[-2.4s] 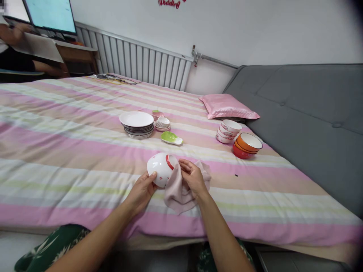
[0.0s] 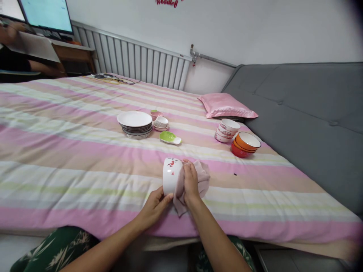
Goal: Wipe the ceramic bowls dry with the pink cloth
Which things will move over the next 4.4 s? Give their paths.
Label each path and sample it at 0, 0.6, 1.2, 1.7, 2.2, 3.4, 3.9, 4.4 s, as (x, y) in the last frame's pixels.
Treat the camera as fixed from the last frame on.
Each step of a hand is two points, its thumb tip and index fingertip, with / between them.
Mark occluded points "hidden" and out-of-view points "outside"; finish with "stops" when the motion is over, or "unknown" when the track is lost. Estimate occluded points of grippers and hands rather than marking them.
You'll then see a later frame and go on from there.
white ceramic bowl with red pattern: (172, 177) (165, 171) stops
pink cloth: (196, 184) (189, 186) (187, 189) (185, 189) (186, 189) (186, 189) (186, 189) (190, 178)
left hand: (174, 194)/(179, 193) (167, 182)/(171, 178) (162, 177)/(167, 171) (159, 173)/(165, 167) (158, 171)/(164, 164) (159, 171)/(163, 164) (158, 171)/(163, 163) (159, 172)/(165, 166)
right hand: (185, 164)/(183, 160) (177, 164)/(179, 157) (172, 167)/(180, 154) (170, 170)/(183, 155) (172, 171)/(180, 159) (177, 172)/(182, 165) (174, 174)/(181, 169) (196, 158)/(201, 157)

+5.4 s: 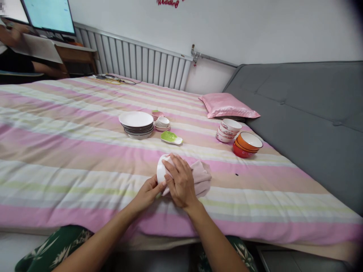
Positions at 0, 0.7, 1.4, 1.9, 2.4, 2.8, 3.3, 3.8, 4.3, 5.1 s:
white ceramic bowl with red pattern: (164, 171) (166, 171) (165, 171) (165, 172) (171, 174) (168, 177) hidden hidden hidden hidden
pink cloth: (194, 178) (187, 180) (191, 179) (194, 180) (186, 182) (188, 181) (193, 180) (185, 182) (186, 181) (193, 180)
left hand: (168, 182)/(170, 180) (169, 183)/(172, 181) (167, 182)/(170, 180) (169, 184)/(172, 180) (175, 193)/(179, 194) (172, 189)/(173, 193) (171, 188)/(173, 189) (175, 194)/(180, 192) (171, 190)/(172, 194) (165, 182)/(171, 178)
right hand: (167, 174)/(164, 161) (182, 168)/(181, 153) (173, 173)/(170, 162) (171, 173)/(166, 164) (183, 166)/(176, 158) (167, 179)/(164, 166) (167, 176)/(161, 170) (179, 166)/(173, 158) (179, 169)/(178, 155) (165, 179)/(160, 166)

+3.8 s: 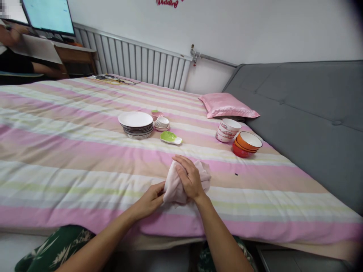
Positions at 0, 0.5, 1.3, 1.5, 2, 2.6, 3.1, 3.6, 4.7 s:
pink cloth: (184, 182) (185, 181) (191, 180) (184, 181) (183, 182) (186, 182) (184, 182) (184, 182) (187, 183)
left hand: (174, 194)/(179, 192) (171, 190)/(172, 194) (164, 182)/(170, 178) (169, 187)/(175, 183) (171, 187)/(176, 185) (169, 183)/(172, 179) (172, 190)/(175, 187) (169, 186)/(175, 185) (172, 187)/(172, 194)
right hand: (178, 167)/(172, 158) (178, 169)/(177, 155) (164, 179)/(159, 166) (179, 167)/(172, 157) (178, 169)/(173, 156) (167, 174)/(161, 163) (187, 162)/(180, 153) (170, 173)/(165, 161) (192, 158)/(184, 154)

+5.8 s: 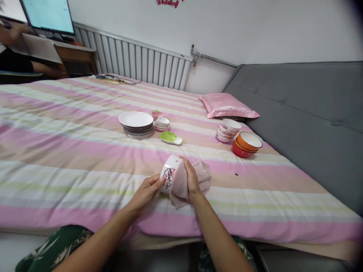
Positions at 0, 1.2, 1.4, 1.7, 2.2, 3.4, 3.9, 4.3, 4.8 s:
white ceramic bowl with red pattern: (170, 173) (158, 168) (158, 168) (158, 168) (160, 166) (162, 175) (163, 180) stops
pink cloth: (188, 183) (190, 181) (190, 180) (190, 181) (191, 181) (196, 180) stops
left hand: (167, 178)/(174, 179) (146, 167)/(154, 160) (146, 167)/(154, 159) (146, 167)/(155, 159) (155, 169)/(169, 162) (150, 171)/(164, 167) (151, 171)/(166, 167) (148, 167)/(166, 169) (142, 168)/(164, 165)

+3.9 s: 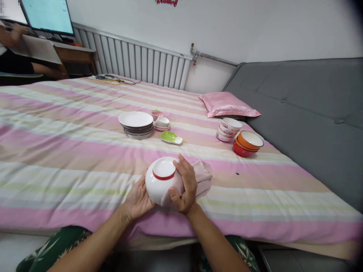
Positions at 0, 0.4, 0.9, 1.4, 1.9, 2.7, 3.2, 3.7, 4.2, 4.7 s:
white ceramic bowl with red pattern: (163, 180) (163, 180) (163, 179) (158, 173) (162, 177) (161, 183) (158, 187) (157, 191) (157, 189) (170, 175)
left hand: (151, 171)/(166, 167) (147, 168)/(166, 169) (142, 168)/(164, 165) (135, 165)/(157, 161) (141, 166)/(160, 163) (147, 167)/(155, 168) (146, 168)/(152, 175) (151, 175)/(143, 190) (148, 167)/(152, 174) (170, 190)/(159, 167)
right hand: (171, 189)/(175, 162) (180, 173)/(181, 157) (178, 176)/(184, 166) (179, 169)/(177, 158) (183, 167)/(179, 159) unknown

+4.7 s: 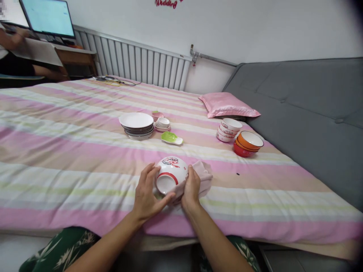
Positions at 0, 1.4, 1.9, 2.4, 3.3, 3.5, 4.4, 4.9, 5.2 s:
white ceramic bowl with red pattern: (171, 175) (158, 173) (163, 169) (162, 167) (162, 169) (159, 168) (160, 167) stops
pink cloth: (199, 178) (186, 184) (187, 183) (185, 183) (199, 173) (202, 171) (189, 178) stops
left hand: (171, 191)/(160, 167) (145, 164)/(154, 161) (161, 174)/(156, 163) (158, 171)/(156, 165) (157, 170)/(155, 164) (154, 169)/(152, 164) (156, 171)/(153, 164) (160, 173)/(153, 164) (161, 174)/(153, 164)
right hand: (190, 166)/(188, 176) (154, 194)/(153, 186) (157, 194)/(152, 175) (172, 189)/(162, 185) unknown

